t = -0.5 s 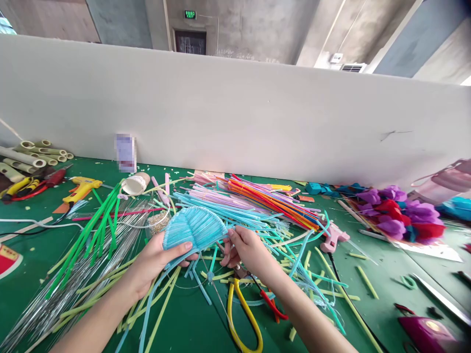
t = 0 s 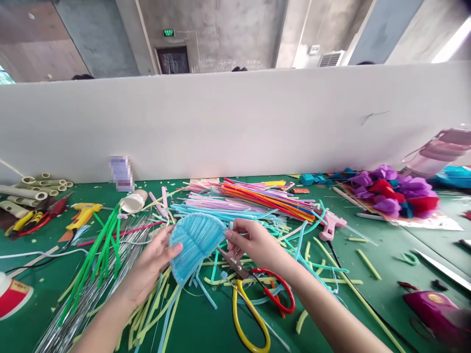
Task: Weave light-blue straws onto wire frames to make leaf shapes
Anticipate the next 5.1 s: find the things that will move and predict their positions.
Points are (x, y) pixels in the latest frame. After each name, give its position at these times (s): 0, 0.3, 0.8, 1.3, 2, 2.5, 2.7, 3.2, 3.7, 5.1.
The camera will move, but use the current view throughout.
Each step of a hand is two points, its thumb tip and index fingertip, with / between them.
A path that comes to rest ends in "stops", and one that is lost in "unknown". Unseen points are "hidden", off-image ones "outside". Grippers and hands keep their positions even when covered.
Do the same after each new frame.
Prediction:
light-blue woven leaf: (194, 245) (199, 266) (218, 271) (221, 271) (219, 263) (216, 264) (218, 263) (219, 269) (219, 271) (204, 248)
left hand: (184, 240)/(181, 223) (227, 243)/(224, 239) (246, 239)/(244, 239) (248, 235)/(251, 233) (244, 222)/(238, 228) (239, 220)/(233, 220) (242, 223)/(232, 226) (243, 227)/(237, 229) (243, 227)/(239, 232) (219, 207)/(214, 208)
right hand: (224, 230)/(231, 241) (231, 234)/(235, 244) (244, 220)/(253, 239) (245, 216)/(253, 234) (242, 237)/(248, 236) (237, 228)/(240, 222) (238, 228)/(241, 224) (238, 223)/(238, 223) (237, 221)/(238, 222) (239, 237)/(227, 237)

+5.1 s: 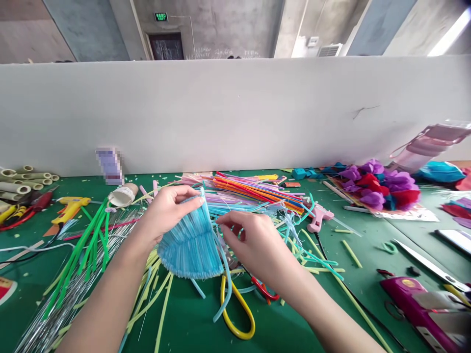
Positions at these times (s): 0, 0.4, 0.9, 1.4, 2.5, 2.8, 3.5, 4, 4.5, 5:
light-blue woven leaf: (191, 240) (197, 253) (207, 264) (205, 253) (210, 255) (210, 252) (207, 253) (207, 250) (206, 252) (204, 257)
left hand: (207, 199)/(203, 200) (220, 210)/(216, 211) (228, 219)/(229, 221) (223, 216)/(223, 220) (227, 217)/(218, 214) (227, 218)/(220, 213) (220, 210)/(217, 214) (227, 210)/(225, 208) (224, 209)/(220, 207) (228, 216)/(222, 216)
right hand: (227, 229)/(215, 229) (229, 207)/(223, 204) (223, 211)/(222, 214) (235, 188)/(231, 206) (222, 209)/(226, 221) (224, 207)/(227, 220) (222, 218)/(226, 218) (223, 212)/(223, 217) (227, 214)/(228, 212) (224, 209)/(226, 220)

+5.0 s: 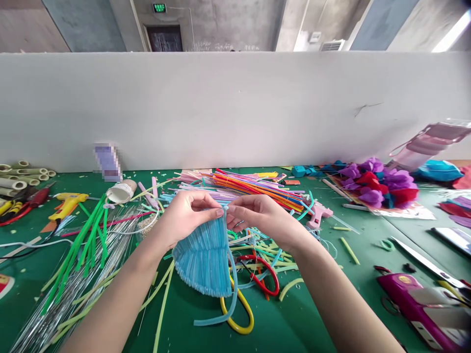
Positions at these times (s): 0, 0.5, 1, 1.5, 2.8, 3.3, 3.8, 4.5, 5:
light-blue woven leaf: (204, 253) (207, 254) (205, 252) (206, 255) (159, 249) (174, 255) (174, 249) (184, 260) (188, 274)
left hand: (228, 213)/(222, 213) (229, 214)/(224, 213) (227, 212)/(224, 213) (227, 213)/(224, 214) (149, 216)/(148, 214) (169, 223)/(170, 231) (166, 223)/(166, 225) (175, 230)/(175, 231) (182, 240)/(180, 241)
right hand: (224, 206)/(227, 217) (220, 208)/(226, 216) (223, 209)/(227, 214) (220, 209)/(226, 215) (212, 242)/(211, 255) (218, 244)/(217, 251) (237, 236)/(235, 234) (235, 232)/(238, 247) (223, 253)/(219, 257)

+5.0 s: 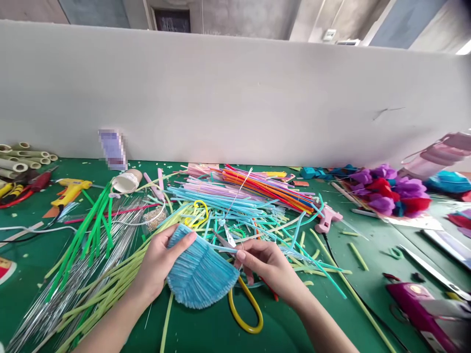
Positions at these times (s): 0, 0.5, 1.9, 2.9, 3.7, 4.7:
light-blue woven leaf: (200, 271) (193, 260) (202, 281) (214, 281) (233, 233) (226, 199)
left hand: (194, 235)/(191, 236) (182, 227)/(177, 226) (217, 281)/(225, 276) (245, 243)/(239, 237) (251, 189)/(253, 189) (226, 169)/(227, 172)
right hand: (238, 252)/(232, 255) (229, 253)/(221, 249) (236, 238)/(235, 244) (239, 219)/(239, 214) (248, 183)/(246, 176) (257, 186)/(246, 177)

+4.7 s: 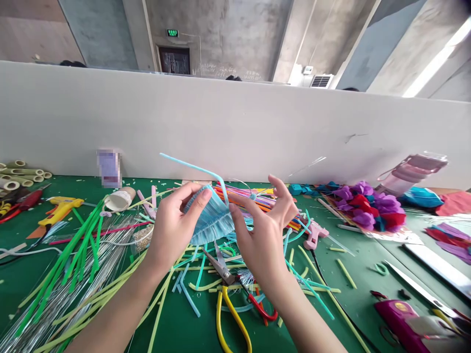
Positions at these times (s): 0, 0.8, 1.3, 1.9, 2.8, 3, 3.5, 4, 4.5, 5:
light-blue woven leaf: (211, 218) (211, 210) (210, 208) (204, 210) (216, 238) (217, 235) (199, 197) (208, 192) (187, 229) (163, 262)
left hand: (210, 191)/(212, 194) (217, 197)/(217, 203) (220, 198)/(219, 203) (211, 192)/(209, 200) (235, 224)/(232, 225) (235, 228)/(234, 220) (206, 201)/(209, 200) (207, 207)/(225, 194) (177, 215)/(192, 211) (152, 244)/(168, 238)
right hand: (239, 206)/(230, 198) (227, 201)/(223, 212) (228, 199)/(223, 208) (226, 208)/(223, 198) (237, 218)/(229, 219) (239, 212)/(233, 217) (263, 191)/(258, 184) (247, 193)/(234, 187) (227, 228)/(210, 231) (244, 309)/(235, 282)

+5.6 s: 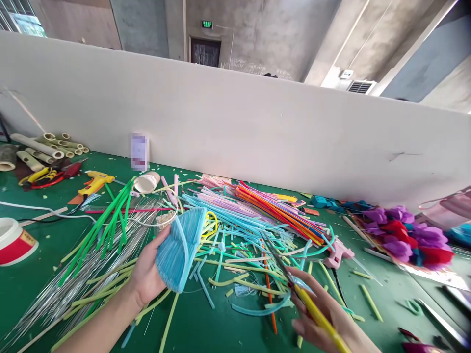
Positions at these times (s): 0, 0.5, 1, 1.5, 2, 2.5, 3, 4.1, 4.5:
light-blue woven leaf: (180, 248) (184, 260) (181, 259) (177, 261) (179, 264) (180, 264) (181, 260) (186, 262) (190, 271)
scissors with yellow and red handles: (293, 282) (280, 243) (254, 237) (252, 247) (250, 243) (250, 244) (248, 236) (263, 229) (260, 245)
left hand: (176, 230)/(190, 228) (180, 235)/(195, 236) (175, 234)/(193, 233) (169, 232)/(187, 232) (171, 236)/(189, 235) (173, 236)/(191, 233) (171, 236)/(187, 230) (177, 236)/(192, 233) (183, 241)/(196, 241)
right hand: (293, 310)/(284, 271) (284, 252)/(280, 224) (259, 251)/(250, 230) (259, 258)/(243, 242) (257, 255)/(245, 239) (262, 251)/(249, 231) (254, 239)/(265, 235) (264, 237)/(267, 230) (255, 255)/(266, 247)

